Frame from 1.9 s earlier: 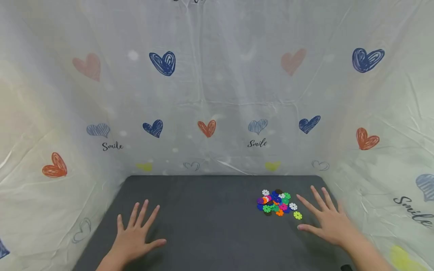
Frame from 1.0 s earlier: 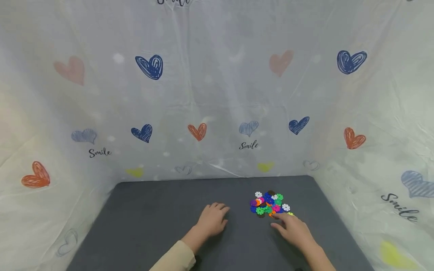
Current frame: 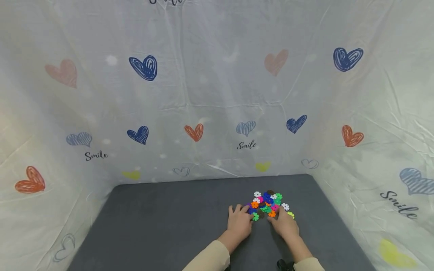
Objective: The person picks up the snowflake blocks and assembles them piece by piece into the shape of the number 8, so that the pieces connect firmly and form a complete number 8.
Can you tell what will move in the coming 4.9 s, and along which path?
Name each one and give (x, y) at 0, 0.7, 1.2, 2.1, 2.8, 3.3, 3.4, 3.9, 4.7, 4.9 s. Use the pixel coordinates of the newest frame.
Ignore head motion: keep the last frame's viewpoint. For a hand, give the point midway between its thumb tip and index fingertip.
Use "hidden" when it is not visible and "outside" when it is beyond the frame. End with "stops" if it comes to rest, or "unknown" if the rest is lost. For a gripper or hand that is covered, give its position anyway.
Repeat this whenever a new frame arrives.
green snowflake block: (255, 217) (255, 222) (238, 223) (220, 225) (217, 223) (218, 225) (219, 225) (226, 229) (213, 225) (212, 225)
orange snowflake block: (272, 214) (272, 216) (263, 222) (227, 224) (225, 222) (226, 223) (226, 222) (229, 223) (222, 222) (222, 222)
left hand: (252, 220) (253, 222) (240, 225) (220, 224) (217, 223) (219, 223) (220, 223) (224, 225) (220, 223) (219, 223)
right hand: (272, 216) (271, 218) (262, 221) (227, 227) (226, 225) (225, 225) (225, 224) (229, 224) (270, 213) (279, 214)

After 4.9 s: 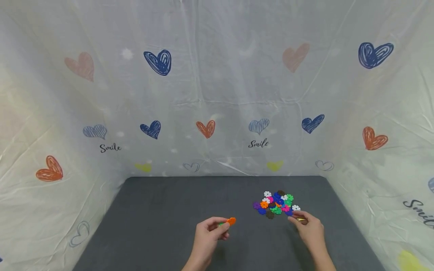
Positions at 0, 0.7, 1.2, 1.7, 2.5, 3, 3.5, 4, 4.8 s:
green snowflake block: (222, 224) (222, 226) (223, 227) (222, 227) hidden hidden hidden (232, 233) (220, 233)
orange snowflake block: (231, 221) (232, 223) (231, 223) (231, 224) (231, 221) (231, 220) (232, 222) (236, 225) (223, 224)
yellow snowflake block: (301, 219) (301, 219) (298, 220) (294, 222) (248, 219) (239, 218) (238, 220) (241, 219) (226, 219)
right hand: (290, 216) (301, 228) (299, 223) (294, 227) (246, 216) (238, 215) (236, 217) (240, 215) (271, 209)

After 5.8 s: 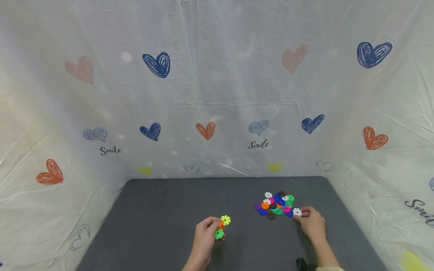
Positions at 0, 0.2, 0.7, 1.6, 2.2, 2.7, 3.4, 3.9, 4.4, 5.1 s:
green snowflake block: (219, 234) (219, 234) (221, 236) (222, 236) (223, 238) (229, 242) (228, 243) (230, 242) (229, 243) (225, 240)
orange snowflake block: (222, 225) (221, 225) (223, 227) (225, 227) (228, 231) (233, 233) (229, 233) stops
yellow snowflake block: (225, 220) (226, 221) (227, 221) (230, 221) (232, 225) (237, 227) (230, 225) stops
white snowflake block: (297, 212) (288, 211) (251, 216) (240, 219) (239, 222) (244, 222) (235, 220) stops
blue snowflake block: hidden hidden (297, 211) (297, 211) (297, 211) (297, 211) (297, 211) (297, 213) (295, 214) (262, 213)
left hand: (220, 221) (221, 221) (222, 221) (225, 221) (228, 224) (234, 227) (230, 225) stops
right hand: (297, 214) (289, 212) (251, 218) (238, 221) (236, 225) (241, 224) (269, 212) (293, 210) (293, 215) (257, 211)

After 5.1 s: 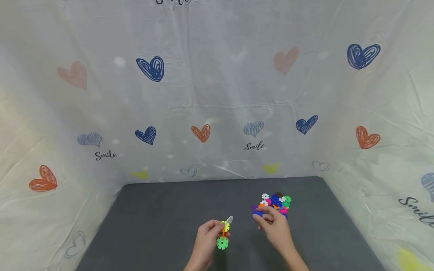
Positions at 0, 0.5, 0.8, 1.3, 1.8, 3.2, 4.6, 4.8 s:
green snowflake block: (222, 243) (221, 245) (221, 246) (223, 248) (223, 249) (225, 247) (233, 258) (232, 257)
orange snowflake block: (224, 233) (224, 236) (224, 236) (226, 238) (226, 239) (223, 238) (229, 250) (228, 249)
yellow snowflake block: (225, 226) (228, 229) (228, 229) (230, 231) (230, 232) (225, 230) (226, 241) (225, 240)
white snowflake block: (230, 220) (233, 223) (233, 223) (235, 225) (236, 227) (230, 225) (229, 231) (227, 231)
blue snowflake block: (258, 215) (241, 222) (240, 222) (242, 222) (243, 225) (236, 222) (233, 225) (231, 225)
right hand: (253, 213) (238, 218) (237, 217) (238, 216) (239, 221) (237, 220) (250, 214) (262, 212)

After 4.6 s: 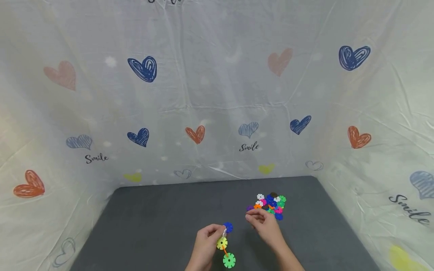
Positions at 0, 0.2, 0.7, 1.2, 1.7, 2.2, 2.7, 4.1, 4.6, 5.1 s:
green snowflake block: (229, 260) (228, 259) (227, 261) (228, 262) (223, 257) (222, 257) (220, 258) (224, 266) (231, 256) (230, 256)
blue snowflake block: (229, 227) (227, 227) (227, 227) (228, 228) (225, 224) (225, 224) (226, 225) (228, 230) (221, 224) (220, 224)
dark brown snowflake block: hidden hidden (265, 217) (258, 220) (237, 222) (234, 222) (234, 223) (232, 225) (224, 217) (223, 217)
left hand: (225, 229) (224, 228) (224, 228) (225, 229) (222, 224) (221, 223) (221, 223) (226, 228) (220, 223) (218, 223)
right hand: (245, 215) (257, 213) (260, 219) (250, 221) (235, 221) (233, 222) (233, 223) (232, 223) (254, 212) (252, 217)

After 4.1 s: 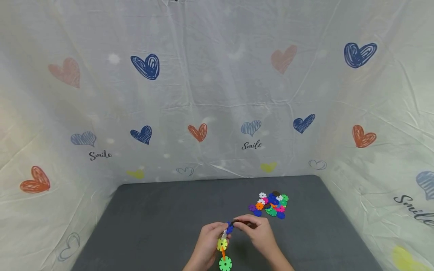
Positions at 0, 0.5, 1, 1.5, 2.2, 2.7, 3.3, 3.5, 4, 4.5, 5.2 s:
green snowflake block: (225, 263) (232, 254) (232, 253) (231, 256) (218, 261) (219, 264) (227, 263) (232, 263) (236, 265) (239, 267) (241, 257)
orange snowflake block: (224, 254) (227, 246) (226, 246) (226, 247) (216, 250) (218, 253) (224, 254) (229, 254) (232, 267) (233, 265) (234, 253)
yellow snowflake block: (222, 244) (222, 239) (221, 239) (221, 240) (217, 241) (217, 243) (222, 244) (225, 246) (228, 260) (225, 259) (225, 249)
white snowflake block: (224, 235) (221, 230) (220, 229) (221, 229) (218, 232) (219, 234) (223, 235) (226, 236) (226, 250) (223, 248) (221, 240)
blue snowflake block: (229, 228) (222, 222) (222, 222) (223, 222) (223, 227) (224, 228) (227, 229) (229, 230) (225, 242) (222, 241) (217, 234)
dark brown snowflake block: (233, 223) (225, 215) (225, 215) (227, 216) (228, 221) (229, 222) (232, 223) (233, 223) (228, 233) (225, 232) (219, 226)
blue snowflake block: (258, 213) (258, 213) (258, 213) (250, 220) (235, 218) (236, 219) (237, 218) (238, 219) (232, 226) (227, 224) (220, 218)
left hand: (227, 226) (221, 221) (220, 221) (221, 221) (222, 223) (223, 225) (227, 225) (228, 226) (228, 225) (225, 225) (218, 219)
right hand: (234, 221) (256, 211) (254, 215) (248, 219) (234, 215) (234, 218) (235, 215) (237, 214) (231, 224) (238, 213) (256, 209)

